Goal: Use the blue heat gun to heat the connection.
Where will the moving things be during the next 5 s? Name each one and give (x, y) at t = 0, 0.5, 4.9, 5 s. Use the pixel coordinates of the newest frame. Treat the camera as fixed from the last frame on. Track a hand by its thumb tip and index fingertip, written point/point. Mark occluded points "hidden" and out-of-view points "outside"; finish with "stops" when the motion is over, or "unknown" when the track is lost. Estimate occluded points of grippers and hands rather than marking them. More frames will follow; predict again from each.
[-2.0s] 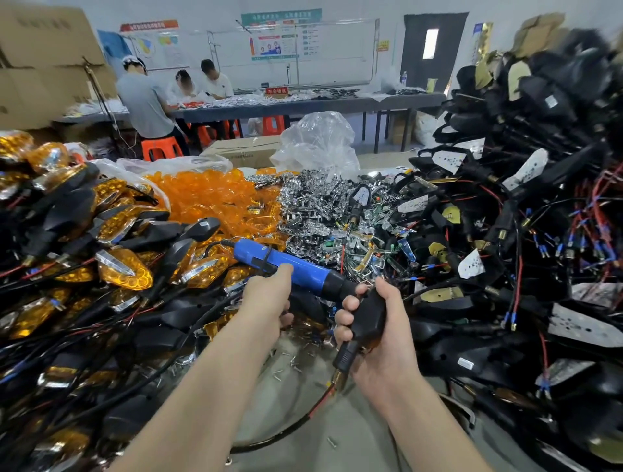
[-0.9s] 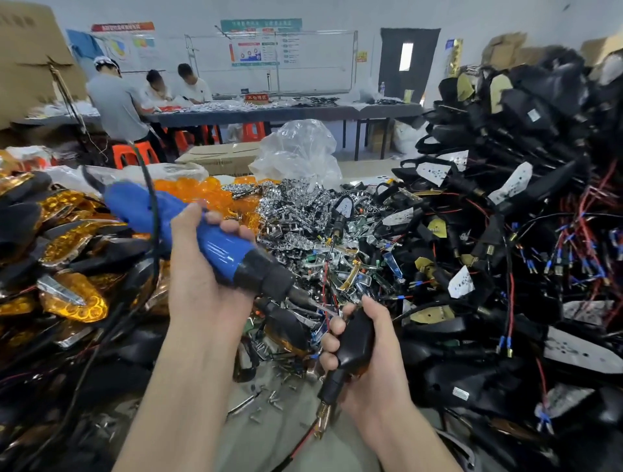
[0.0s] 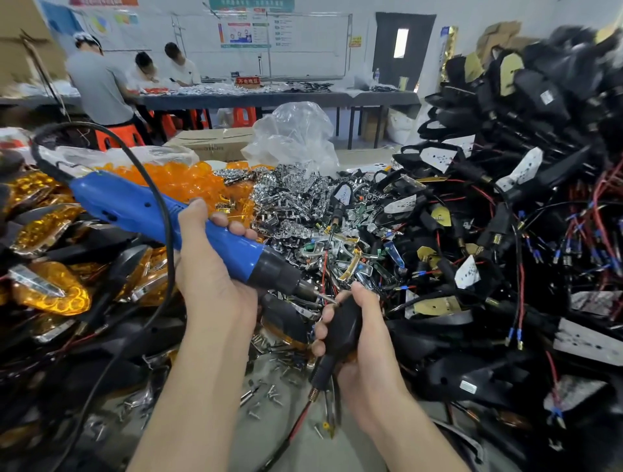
left hand: (210, 200)/(214, 211) (228, 203)/(226, 213) unknown
right hand: (343, 281)/(335, 304) (340, 279)/(332, 302) (336, 292)/(328, 309) (336, 292)/(328, 309)

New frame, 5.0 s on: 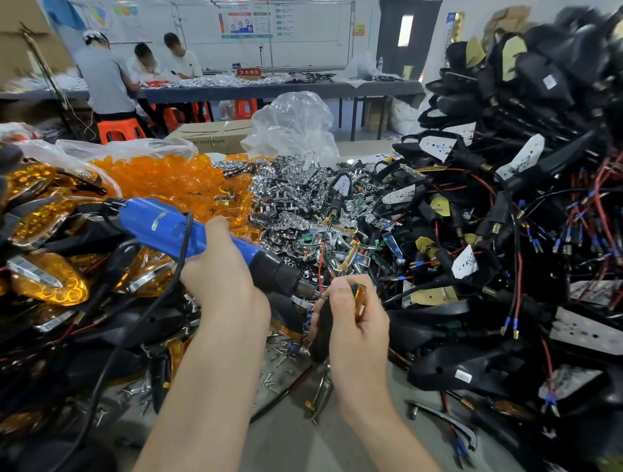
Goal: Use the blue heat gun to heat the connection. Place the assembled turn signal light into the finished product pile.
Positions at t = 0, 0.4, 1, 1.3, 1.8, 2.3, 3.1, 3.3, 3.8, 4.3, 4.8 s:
blue electric screwdriver: hidden hidden (196, 243) (209, 265) (239, 296) (220, 318) (214, 319) stops
assembled black and amber turn signal: (331, 319) (330, 320) (342, 315) (368, 302) (271, 345) hidden (7, 67) outside hidden hidden hidden
right hand: (331, 281)/(323, 298) (331, 280)/(323, 297) (333, 284)/(327, 295) (378, 263)/(362, 282) (230, 265)/(244, 324) unknown

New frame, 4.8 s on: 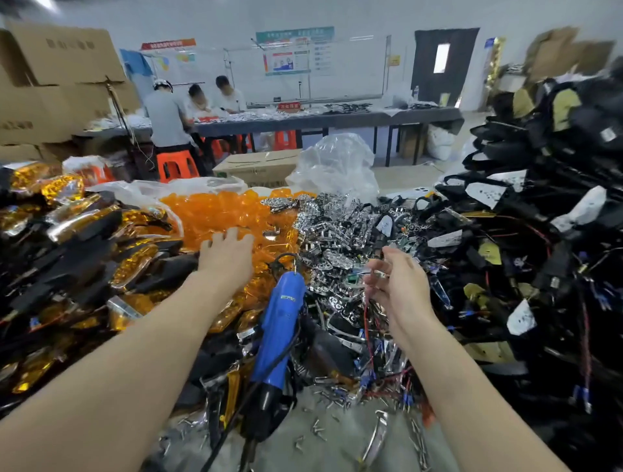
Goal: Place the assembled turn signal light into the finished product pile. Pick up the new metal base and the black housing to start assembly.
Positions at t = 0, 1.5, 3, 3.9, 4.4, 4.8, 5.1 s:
amber lens: hidden (393, 269) (385, 342) (378, 354) (378, 359) (387, 361) (386, 359)
chrome trim strip: hidden hidden (357, 341) (358, 344) (367, 353) (377, 364) (380, 364)
left hand: (242, 257)/(250, 233) (385, 258)/(391, 275) (347, 360)/(363, 344) (342, 356)/(366, 350) (356, 367)/(367, 347) (366, 373)/(372, 349) (372, 373)/(366, 347)
right hand: (387, 252)/(380, 246) (398, 241)/(375, 247) (386, 339)/(376, 328) (383, 353)/(368, 339) (379, 355)/(364, 345) (390, 357)/(378, 342) (397, 356)/(386, 341)

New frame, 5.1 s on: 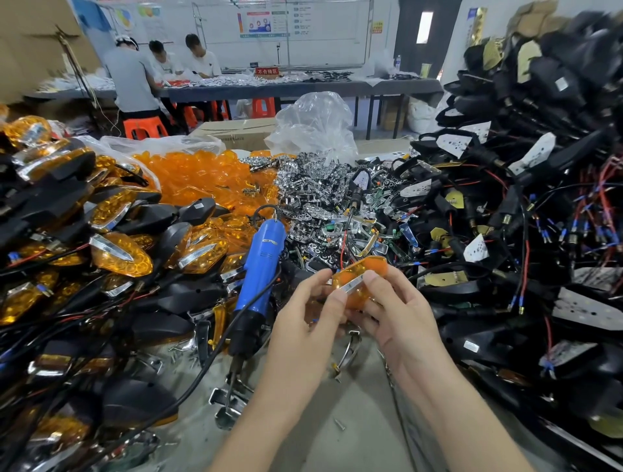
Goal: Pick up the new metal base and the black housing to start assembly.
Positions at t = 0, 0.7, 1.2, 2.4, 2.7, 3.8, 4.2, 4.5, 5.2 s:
amber lens: (356, 280) (358, 275) (358, 280) (357, 281) (359, 280) (359, 280) (356, 281) (328, 268) (330, 254)
chrome trim strip: (351, 284) (360, 286) (357, 299) (359, 298) (359, 296) (360, 295) (358, 295) (337, 276) hidden
left hand: (343, 290)/(339, 272) (343, 298)/(345, 275) (359, 307)/(354, 290) (352, 306)/(352, 288) (358, 304)/(357, 284) (358, 305)/(360, 276) (355, 305)/(357, 277) (334, 284)/(333, 263) (342, 252)/(328, 229)
right hand: (366, 277)/(357, 266) (360, 280)/(346, 268) (368, 281)/(350, 276) (363, 282)/(344, 271) (367, 280)/(344, 274) (366, 280)/(348, 272) (361, 284)/(345, 274) (380, 266)/(362, 247) (404, 261)/(394, 252)

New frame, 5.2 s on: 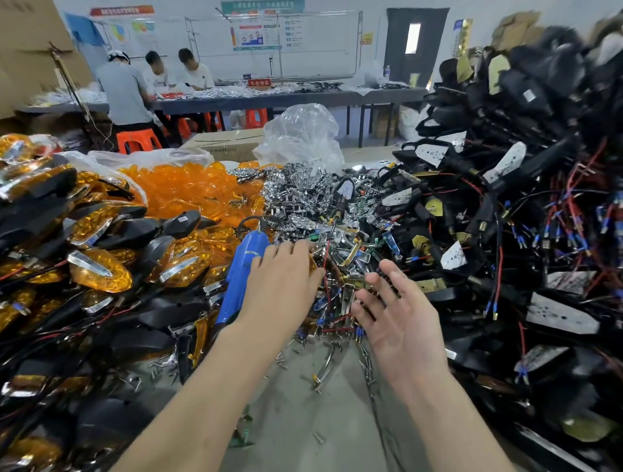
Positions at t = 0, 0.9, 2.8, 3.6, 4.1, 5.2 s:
black housing with white LED board: hidden hidden (503, 46) (369, 289) (367, 290) (368, 298)
left hand: (324, 263)/(311, 240) (417, 221)/(419, 240) (470, 62)/(496, 9) (357, 292)/(356, 285) (348, 286)/(356, 287) (358, 299)/(362, 291)
right hand: (383, 271)/(373, 261) (407, 267)/(401, 285) (506, 103)/(461, 99) (377, 281)/(354, 268) (388, 269)/(352, 266) (370, 277)/(345, 269)

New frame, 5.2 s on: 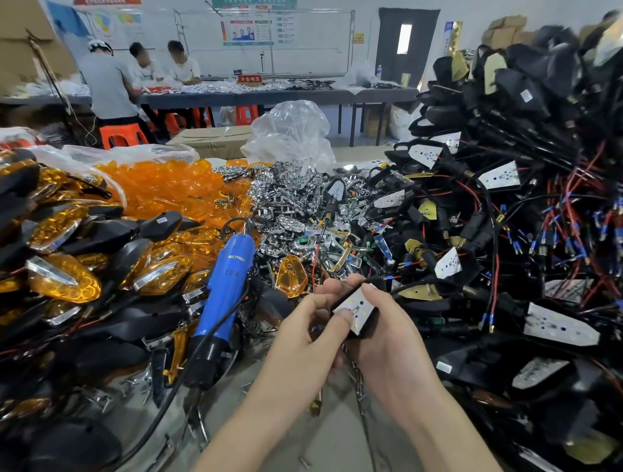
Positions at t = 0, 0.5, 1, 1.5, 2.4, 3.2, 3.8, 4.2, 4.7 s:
black housing with white LED board: (358, 309) (353, 312) (374, 306) (381, 303) (386, 305) (372, 307) (338, 318) stops
left hand: (347, 310)/(352, 302) (344, 313)/(352, 305) (360, 328)/(359, 308) (338, 356)/(345, 350) (337, 342)/(349, 323) (344, 338)/(341, 317) (331, 317)/(346, 308) (331, 316)/(347, 307) (331, 318)/(348, 303)
right hand: (360, 287)/(333, 278) (361, 286)/(339, 288) (386, 277)/(367, 280) (400, 273)/(379, 276) (413, 279)/(391, 280) (391, 282)/(368, 283) (346, 290)/(325, 293) stops

